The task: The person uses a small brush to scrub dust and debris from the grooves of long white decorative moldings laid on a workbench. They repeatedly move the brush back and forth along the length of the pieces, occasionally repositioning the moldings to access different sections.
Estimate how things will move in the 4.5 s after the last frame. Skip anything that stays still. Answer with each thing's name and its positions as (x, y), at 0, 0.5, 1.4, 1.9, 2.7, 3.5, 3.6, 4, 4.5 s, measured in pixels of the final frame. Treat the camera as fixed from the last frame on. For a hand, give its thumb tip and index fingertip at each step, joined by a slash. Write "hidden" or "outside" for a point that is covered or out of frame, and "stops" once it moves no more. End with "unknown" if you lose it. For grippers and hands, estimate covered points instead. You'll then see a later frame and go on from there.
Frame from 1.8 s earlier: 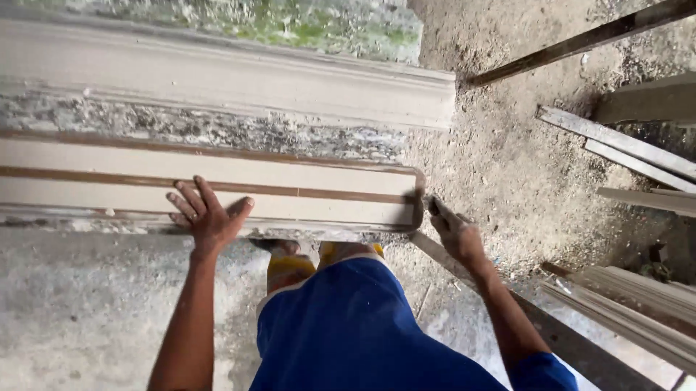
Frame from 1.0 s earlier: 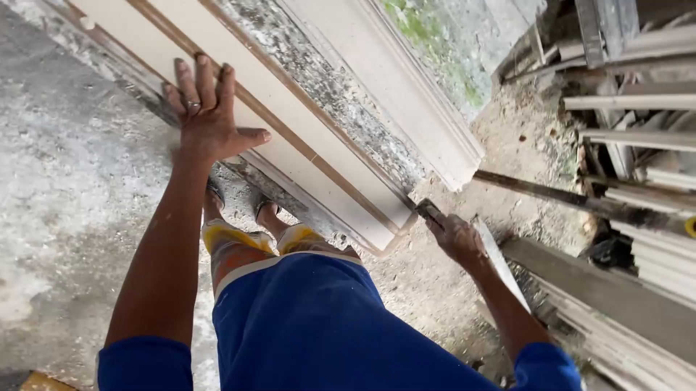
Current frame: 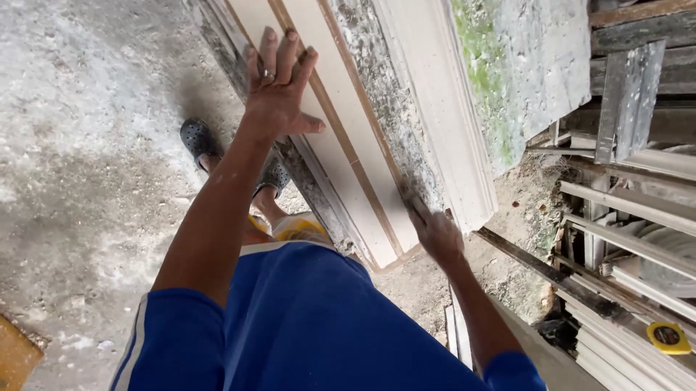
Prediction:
metal scraper with dark handle: (413, 202) (371, 262) (346, 219) (319, 168) outside outside outside outside outside
left hand: (323, 131)/(313, 48) (323, 121)/(314, 45) (310, 95)/(309, 57) (243, 46)/(266, 33) (180, 73)/(189, 70) outside outside outside outside
right hand: (411, 214)/(415, 191) (366, 269)/(371, 242) (344, 234)/(346, 206) (322, 186)/(319, 166) (200, 15)/outside outside outside outside outside

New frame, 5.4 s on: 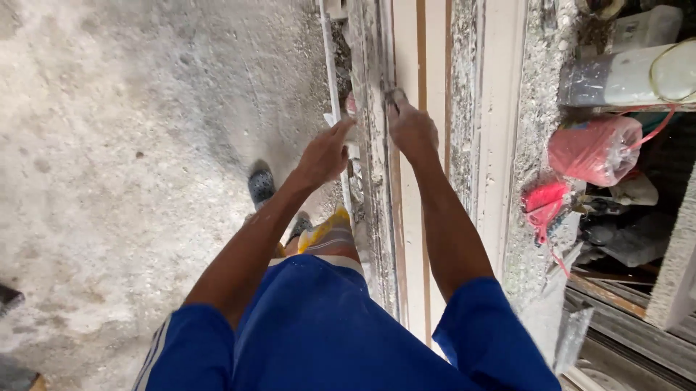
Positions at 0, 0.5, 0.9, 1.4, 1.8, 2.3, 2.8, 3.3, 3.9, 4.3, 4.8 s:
metal scraper with dark handle: (395, 101) (388, 30) (399, 30) outside outside outside outside outside outside outside outside
left hand: (345, 148)/(350, 122) (291, 106)/(284, 82) outside outside outside outside outside outside outside outside outside
right hand: (388, 116)/(392, 101) (379, 42)/(388, 39) (388, 36)/(396, 26) outside outside outside outside outside outside outside outside

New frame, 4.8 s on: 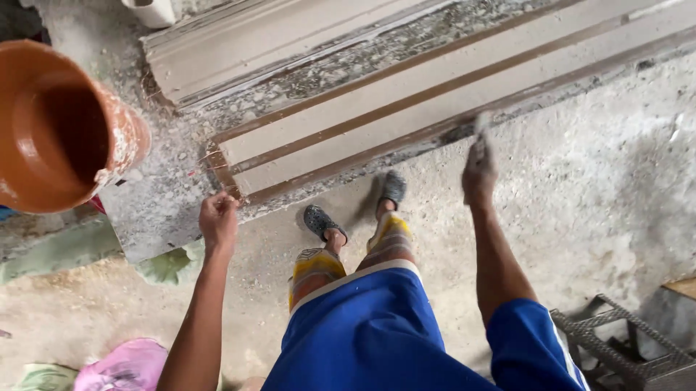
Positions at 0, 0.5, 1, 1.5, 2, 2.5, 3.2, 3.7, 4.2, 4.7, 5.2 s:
metal scraper with dark handle: (480, 133) (503, 134) (622, 70) (663, 44) outside outside outside outside outside outside outside
left hand: (232, 200)/(229, 198) (355, 131)/(319, 109) (385, 103)/(357, 95) (409, 85)/(385, 93) (437, 59)/(399, 70) outside outside outside outside outside outside
right hand: (460, 155)/(461, 139) (487, 154)/(488, 139) (597, 107)/(599, 88) (664, 64)/(655, 55) outside outside outside outside outside outside outside

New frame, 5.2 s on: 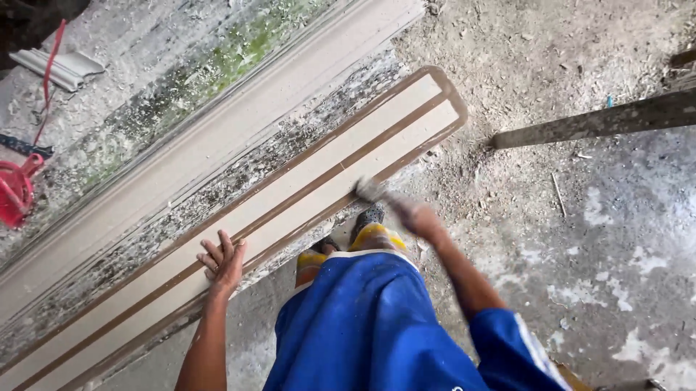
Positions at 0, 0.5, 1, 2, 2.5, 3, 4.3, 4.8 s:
metal scraper with dark handle: (377, 193) (419, 169) (292, 250) (110, 365) outside outside outside outside
long white molding in brown-striped mold: (245, 234) (245, 234) (245, 234) (245, 234) (245, 234) (245, 234) (30, 381) (84, 361)
left hand: (242, 243)/(221, 237) (255, 260)/(231, 251) (260, 289)/(234, 276) outside outside outside outside unknown
right hand: (398, 205)/(394, 196) (424, 187)/(428, 182) (324, 247)/(319, 237) (124, 363)/(111, 361) outside outside outside outside

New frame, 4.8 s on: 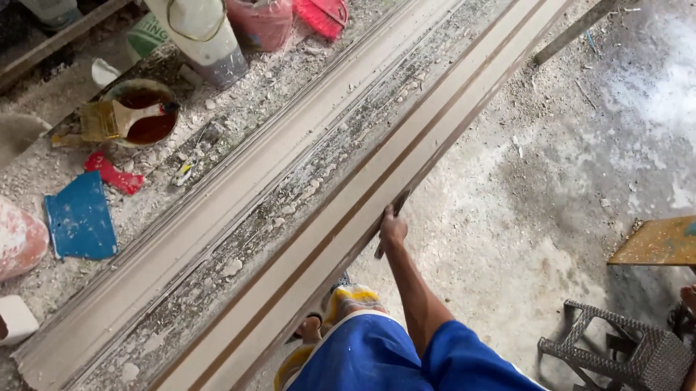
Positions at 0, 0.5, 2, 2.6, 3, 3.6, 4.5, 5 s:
metal scraper with dark handle: (390, 225) (402, 209) (186, 303) (157, 322) (151, 336) (139, 367) (123, 390) (139, 355)
long white molding in brown-striped mold: (364, 195) (372, 192) (335, 239) stops
right hand: (390, 205)/(389, 219) (405, 190)/(402, 202) (198, 303)/(176, 312) (168, 324)/(157, 325) (163, 334)/(144, 341) (150, 365)/(130, 373) (112, 390)/(120, 372) (141, 354)/(159, 342)

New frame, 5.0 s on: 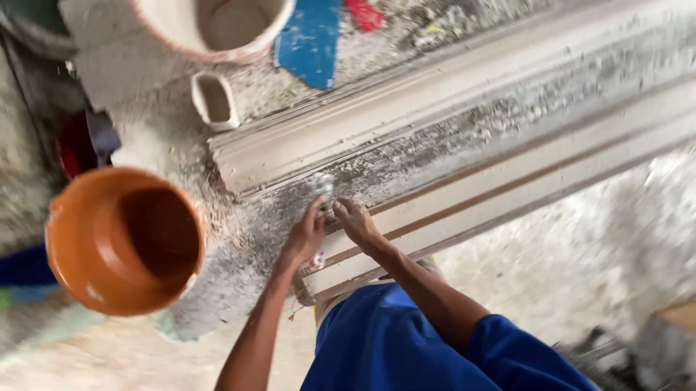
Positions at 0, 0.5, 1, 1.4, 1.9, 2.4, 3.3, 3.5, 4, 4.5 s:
metal scraper with dark handle: (323, 203) (337, 202) (411, 150) (414, 154) (460, 148) (550, 95) outside outside outside outside
left hand: (322, 220)/(323, 197) (335, 215)/(324, 194) (403, 168)/(407, 149) (412, 164)/(423, 147) (455, 159)/(462, 140) (548, 105)/(548, 92) outside outside outside outside
right hand: (326, 203)/(329, 199) (394, 220)/(395, 210) (494, 265)/(497, 258) (522, 281)/(517, 276) (562, 265)/(555, 262) (596, 268)/(591, 267) (694, 257)/(675, 259) outside outside outside

